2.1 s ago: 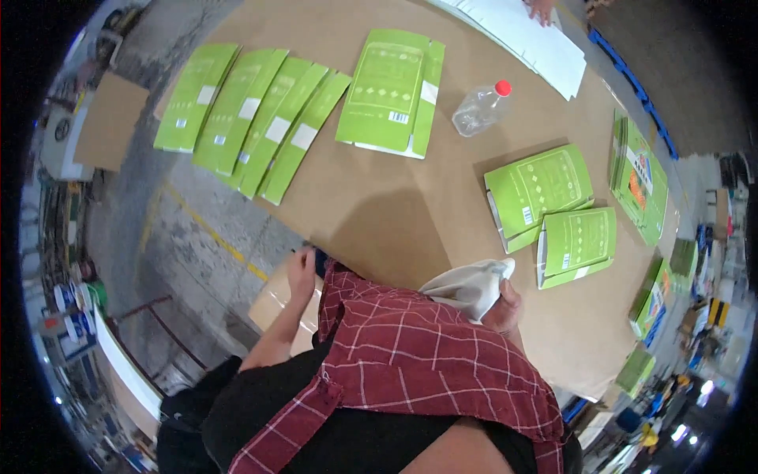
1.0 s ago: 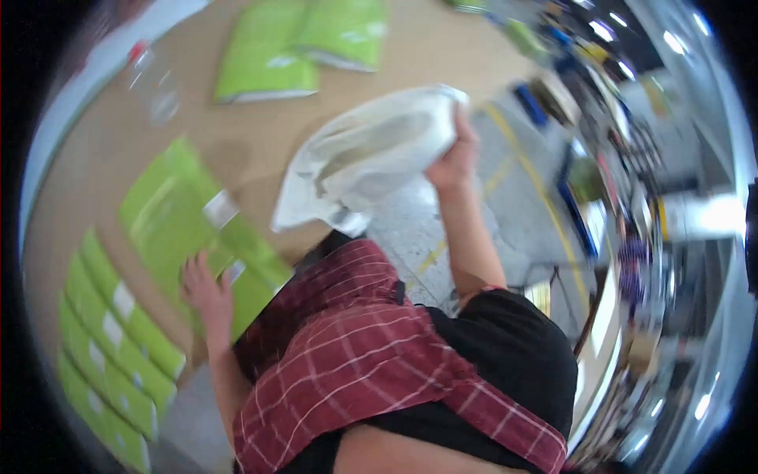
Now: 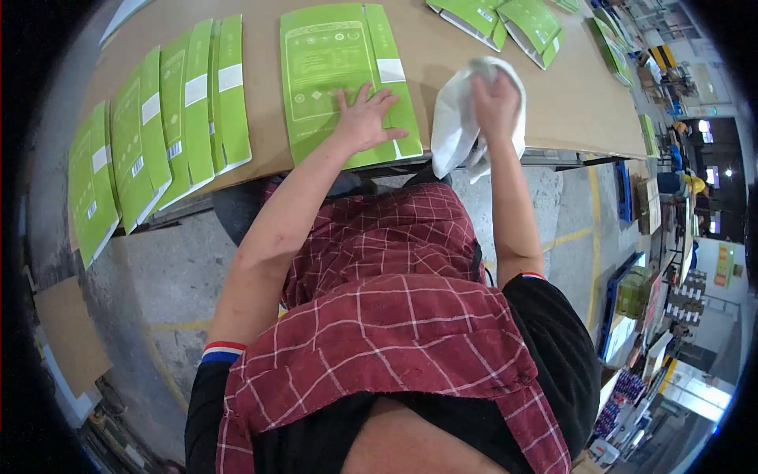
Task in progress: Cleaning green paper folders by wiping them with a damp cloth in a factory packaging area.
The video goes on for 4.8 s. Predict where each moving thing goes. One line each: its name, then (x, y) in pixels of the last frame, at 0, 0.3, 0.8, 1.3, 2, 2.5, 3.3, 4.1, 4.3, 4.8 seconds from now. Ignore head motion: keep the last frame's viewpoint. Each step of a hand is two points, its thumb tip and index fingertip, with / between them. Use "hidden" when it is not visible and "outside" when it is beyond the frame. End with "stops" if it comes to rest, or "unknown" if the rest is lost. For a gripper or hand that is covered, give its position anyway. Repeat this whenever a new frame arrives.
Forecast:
white cloth: (462, 116) (474, 128) (447, 98) (445, 115) (444, 52) (440, 60) (437, 80) (460, 63) (452, 98) (473, 78)
left hand: (405, 136)/(394, 96) (379, 107)/(379, 85) (349, 78)/(341, 59) (351, 81)/(344, 63) (355, 76)/(347, 58) (352, 80)/(345, 62) (355, 76)/(348, 58) (354, 74)/(347, 57) (336, 80)/(330, 63) outside
right hand: (474, 80)/(474, 72) (408, 111)/(403, 98) (391, 95)/(387, 79) (410, 137)/(396, 117) (382, 52)/(382, 42) (379, 62)/(385, 53) (381, 42)/(385, 38) (383, 42)/(379, 32) (391, 124)/(381, 113) (514, 44)/(493, 34)

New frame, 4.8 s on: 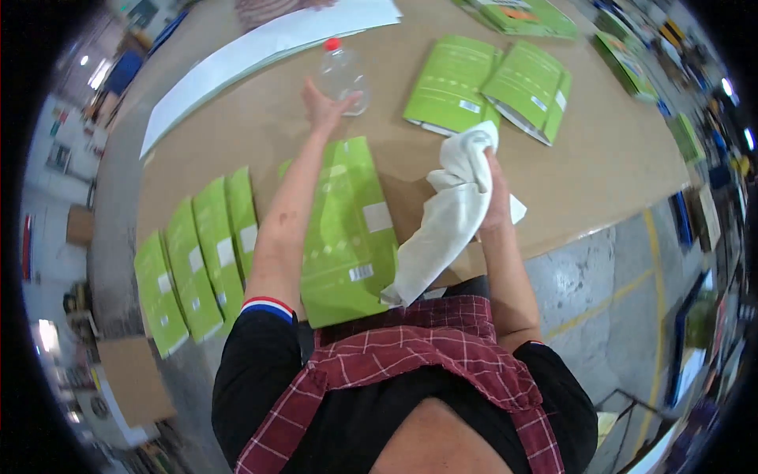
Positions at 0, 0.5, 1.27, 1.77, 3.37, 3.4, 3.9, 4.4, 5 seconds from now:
white cloth: (452, 211) (456, 190) (442, 211) (434, 203) (506, 229) (495, 233) (442, 226) (448, 244) (464, 236)
clear plastic bottle with red cap: (343, 79) (382, 91) (354, 117) (357, 121) (289, 117) (289, 117) hidden hidden hidden
green paper folder: (451, 85) (451, 85) (451, 85) (451, 85) (358, 139) (350, 139) (300, 249) (351, 258) (356, 245)
left hand: (364, 98)/(314, 77) (382, 101)/(390, 65) (373, 154)/(418, 151) (375, 154)/(416, 149) (327, 177)/(316, 161) (320, 187)/(307, 171) (281, 322)/(271, 304) (339, 281)/(321, 257) (369, 263)/(363, 238)
right hand: (492, 152)/(467, 148) (477, 150)/(466, 141) (456, 177)/(445, 166) (441, 178)/(429, 167) (545, 212)/(527, 193) (513, 218)/(502, 200) (436, 176)/(437, 167) (448, 202)/(451, 195) (411, 265)/(405, 253)

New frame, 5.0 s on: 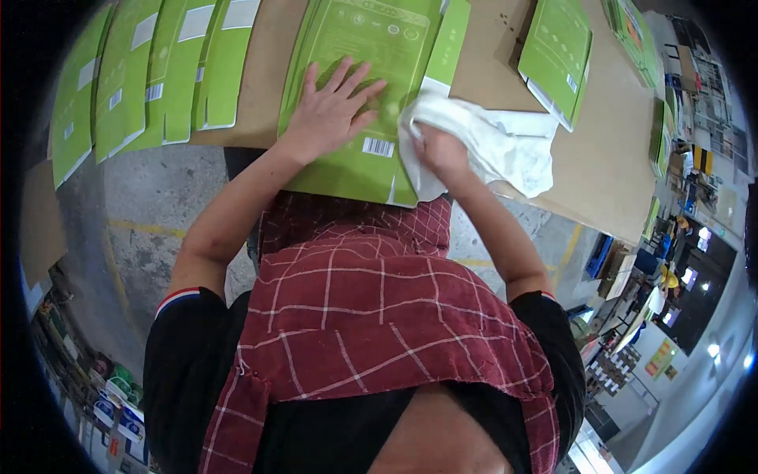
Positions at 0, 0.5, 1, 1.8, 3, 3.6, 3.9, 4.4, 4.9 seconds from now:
white cloth: (488, 145) (476, 74) (442, 74) (464, 125) (478, 98) (477, 111) (473, 86) (468, 145) (560, 251)
green paper folder: (555, 59) (555, 59) (555, 59) (555, 59) (555, 59) (555, 59) (555, 59) (555, 59) (552, 42)
left hand: (373, 112)/(382, 81) (380, 112)/(389, 80) (372, 112)/(373, 81) (376, 105)/(376, 75) (370, 110)/(372, 80) (372, 111)/(373, 82) (376, 110)/(380, 79) (365, 100)/(367, 73) (514, 36)/(497, 23)
right hand: (412, 138)/(413, 121) (447, 20)/(449, 14) (430, 10)/(439, 3) (413, 179)/(406, 156) (428, 93)/(426, 78) (421, 134)/(418, 124) (449, 32)/(445, 26) (390, 205)/(384, 195) (596, 299)/(597, 267)

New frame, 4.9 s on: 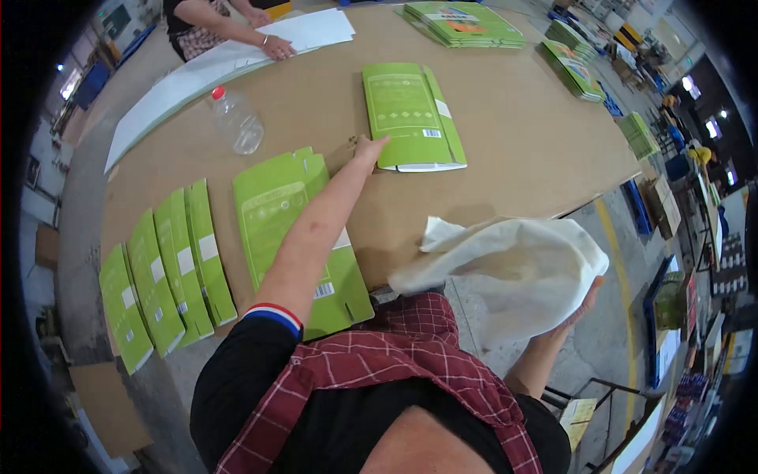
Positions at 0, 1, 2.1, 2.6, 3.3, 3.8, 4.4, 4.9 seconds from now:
white cloth: (521, 267) (393, 268) (409, 224) (376, 156) (449, 210) (417, 187) (429, 251) (498, 314)
clear plastic bottle with red cap: (238, 122) (238, 122) (238, 122) (238, 122) (252, 111) (308, 92) (331, 232) (463, 270)
green paper folder: (412, 116) (314, 261) (307, 241) (306, 250) stops
left hand: (390, 137)/(378, 136) (326, 263)/(317, 235) (314, 245)/(302, 225) (317, 252)/(303, 231) (254, 116)/(225, 112) (301, 123)/(288, 76) (317, 199)/(320, 153) (400, 220)/(415, 180)
right hand: (591, 273)/(569, 247) (362, 256)/(365, 241) (388, 241)/(381, 228) (329, 171)/(332, 164) (501, 196)/(483, 192) (460, 173)/(447, 167) (473, 223)/(446, 210) (552, 288)/(537, 270)

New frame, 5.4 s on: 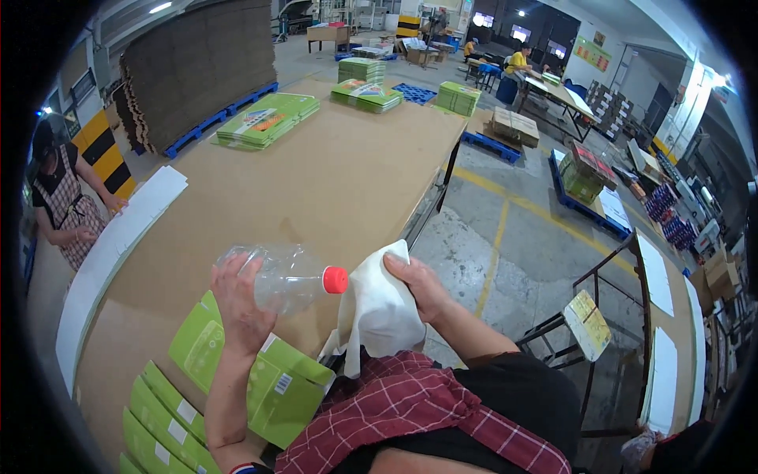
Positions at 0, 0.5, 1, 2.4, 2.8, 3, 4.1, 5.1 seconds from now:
white cloth: (379, 306) (380, 307) (385, 293) (389, 307) (390, 310) (392, 314) (426, 270) (323, 344)
clear plastic bottle with red cap: (277, 277) (275, 280) (284, 279) (300, 249) (313, 244) (326, 240) (138, 318) (146, 323)
left hand: (276, 295)/(257, 260) (275, 294)/(257, 260) (278, 294)/(267, 259) (283, 260)/(307, 230) (312, 251)/(342, 236) (323, 247)/(358, 237) (145, 314)/(126, 316) (254, 368)/(233, 357)
right hand: (388, 253)/(373, 261) (388, 254)/(371, 258) (398, 249)/(378, 253) (407, 285)/(394, 275) (402, 290)/(391, 280) (406, 291)/(396, 282) (457, 255)/(442, 235) (317, 374)/(311, 371)

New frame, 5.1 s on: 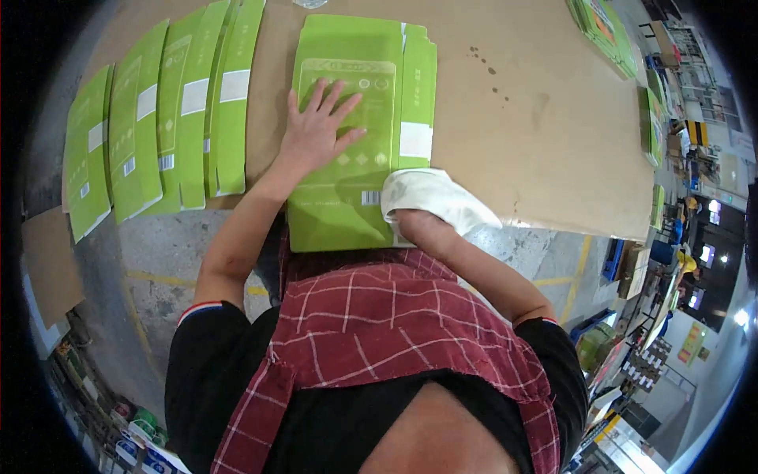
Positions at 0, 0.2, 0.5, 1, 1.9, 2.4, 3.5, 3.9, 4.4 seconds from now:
white cloth: (436, 199) (430, 179) (436, 146) (408, 100) (415, 191) (416, 189) (435, 202) (432, 208) (465, 144)
green paper folder: (135, 122) (135, 122) (135, 122) (135, 122) (123, 143) (120, 122) (370, 142) stops
left hand: (360, 129)/(356, 93) (359, 136)/(354, 100) (355, 130)/(354, 98) (343, 129)/(341, 100) (176, 201)/(134, 167) (135, 163)/(130, 153) (384, 211)/(393, 182) (373, 184)/(376, 148) (383, 189)/(387, 151)
right hand: (397, 206)/(394, 196) (397, 141)/(389, 127) (400, 77)/(398, 67) (378, 53)/(373, 46) (398, 138)/(395, 137) (396, 139)/(393, 138) (442, 139)/(438, 132) (402, 211)/(402, 194) (441, 70)/(447, 66)

